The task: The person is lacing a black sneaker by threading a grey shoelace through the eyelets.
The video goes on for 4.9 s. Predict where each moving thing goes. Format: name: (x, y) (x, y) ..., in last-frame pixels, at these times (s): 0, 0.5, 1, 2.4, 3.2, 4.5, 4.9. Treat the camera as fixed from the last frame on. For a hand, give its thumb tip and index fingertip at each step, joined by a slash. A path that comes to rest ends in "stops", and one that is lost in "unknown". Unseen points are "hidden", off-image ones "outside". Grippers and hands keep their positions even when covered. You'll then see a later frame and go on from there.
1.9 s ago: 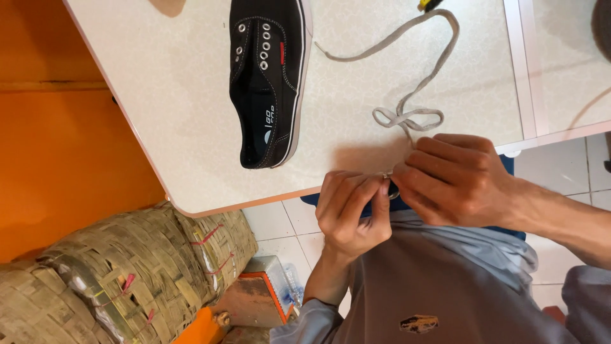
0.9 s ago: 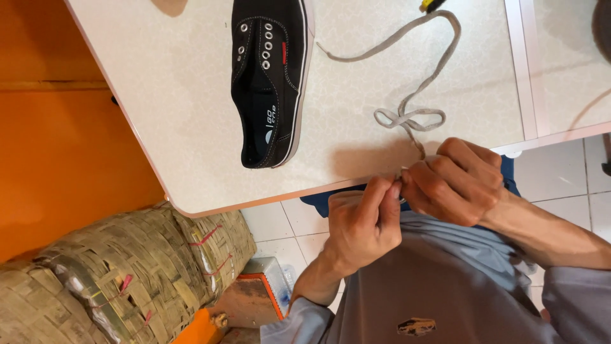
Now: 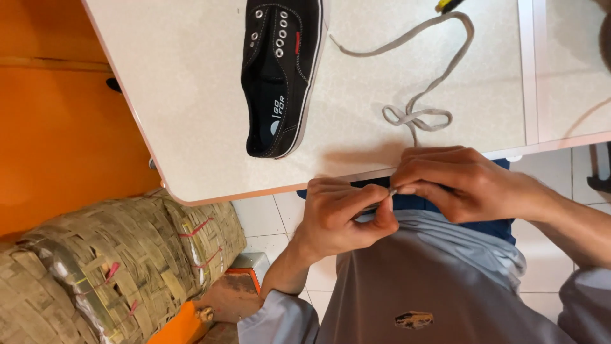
left hand: (379, 194)/(379, 204) (390, 196)/(383, 218) (370, 181)/(367, 188) (368, 186)/(368, 197) (383, 206)/(371, 215) (368, 193)/(358, 202) (366, 173)/(358, 182)
right hand: (407, 193)/(392, 189) (406, 186)/(393, 192) (385, 173)/(373, 155) (379, 177)/(390, 186) (383, 198)/(415, 213) (385, 202)/(388, 193) (371, 184)/(379, 169)

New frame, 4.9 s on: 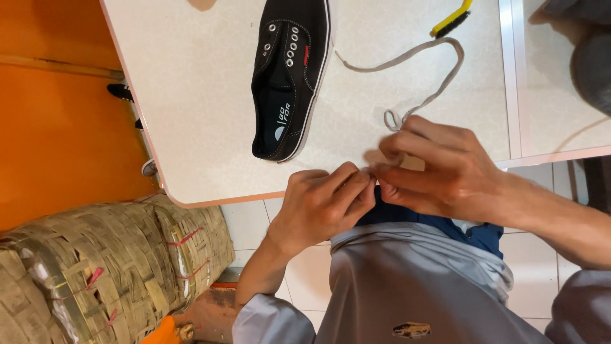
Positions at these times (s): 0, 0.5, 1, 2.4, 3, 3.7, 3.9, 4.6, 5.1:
grey shoelace: (405, 117) (408, 114) (397, 125) stops
left hand: (368, 177)/(359, 185) (371, 173)/(365, 177) (339, 177)/(349, 167) (362, 195)/(370, 183) (351, 211)/(365, 209) (390, 182)/(388, 184) (381, 177)/(381, 184) (383, 204)/(397, 210) (380, 182)/(380, 182)
right hand: (373, 184)/(380, 172) (381, 154)/(399, 164) (450, 138)/(444, 143) (386, 191)/(410, 194) (406, 199)/(432, 203) (398, 200)/(402, 182) (400, 193)/(416, 195) (410, 204)/(411, 212) (398, 213)/(390, 175)

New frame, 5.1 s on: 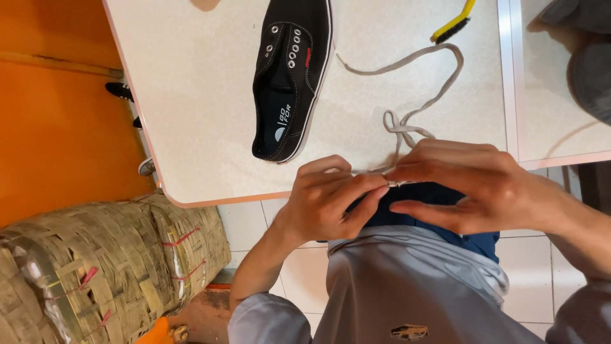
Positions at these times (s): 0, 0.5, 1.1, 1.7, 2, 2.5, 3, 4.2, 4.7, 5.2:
left hand: (379, 184)/(379, 184) (342, 197)/(375, 207) (373, 173)/(377, 176) (393, 170)/(390, 167) (389, 168)/(387, 170) (378, 158)/(376, 161) (378, 154)/(375, 162) (386, 185)/(385, 188) (389, 181)/(386, 187) (376, 188)/(376, 193)
right hand: (397, 215)/(390, 177) (398, 204)/(435, 220) (398, 196)/(407, 176) (405, 166)/(407, 174) (400, 164)/(401, 169) (387, 147)/(389, 154) (394, 161)/(390, 161) (396, 196)/(394, 179) (394, 188)/(401, 180) (396, 192)/(394, 172)

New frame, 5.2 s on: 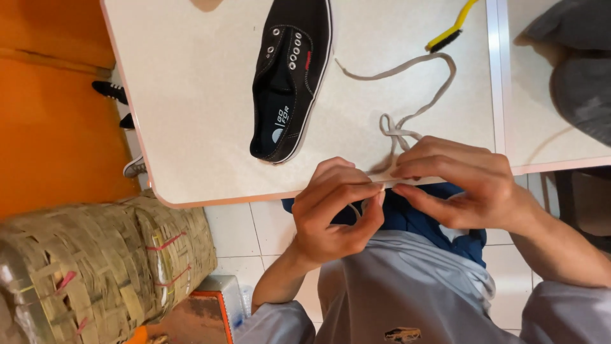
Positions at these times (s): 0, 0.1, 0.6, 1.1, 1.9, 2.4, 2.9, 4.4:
right hand: (398, 192)/(396, 173) (400, 182)/(389, 175) (398, 184)/(399, 172) (393, 190)/(396, 179) (394, 198)/(396, 185) (422, 176)/(414, 175) (391, 202)/(388, 189) (396, 182)/(394, 179)

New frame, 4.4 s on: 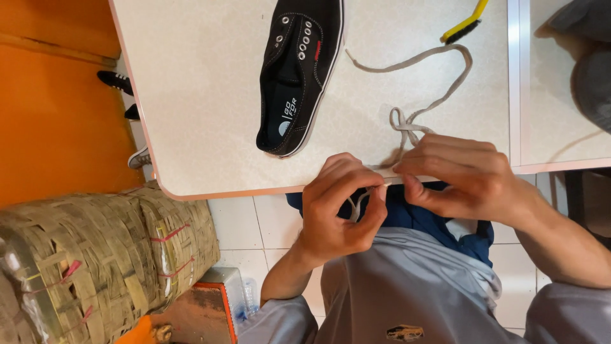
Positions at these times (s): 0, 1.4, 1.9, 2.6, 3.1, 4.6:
left hand: (380, 187)/(379, 191) (388, 181)/(393, 175) (384, 179)/(390, 172) (385, 174)/(388, 169) (386, 176)/(385, 171) (385, 179)/(388, 178)
right hand: (402, 178)/(400, 175) (389, 170)/(400, 181) (394, 171)/(394, 175) (383, 165)/(392, 171) (393, 181)/(386, 167) (393, 148)/(404, 153)

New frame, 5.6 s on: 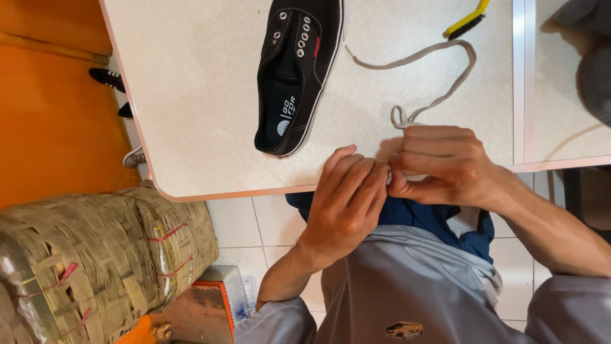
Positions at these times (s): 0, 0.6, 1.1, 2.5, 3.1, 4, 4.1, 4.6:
grey shoelace: (408, 122) (404, 120) (408, 123) (398, 126) (406, 126) (396, 124) (395, 126) (396, 134)
left hand: (383, 171)/(386, 165) (402, 229)/(401, 224) (377, 181)/(382, 180) (360, 192)/(364, 191) (376, 184)/(377, 186) (366, 188)/(365, 184) (366, 189)/(363, 184) (382, 207)/(384, 204)
right hand: (381, 163)/(400, 178) (447, 75)/(450, 94) (388, 191)/(386, 169) (403, 186)/(403, 174) (386, 197)/(381, 179) (373, 186)/(373, 174) (372, 190)/(373, 180) (392, 199)/(395, 192)

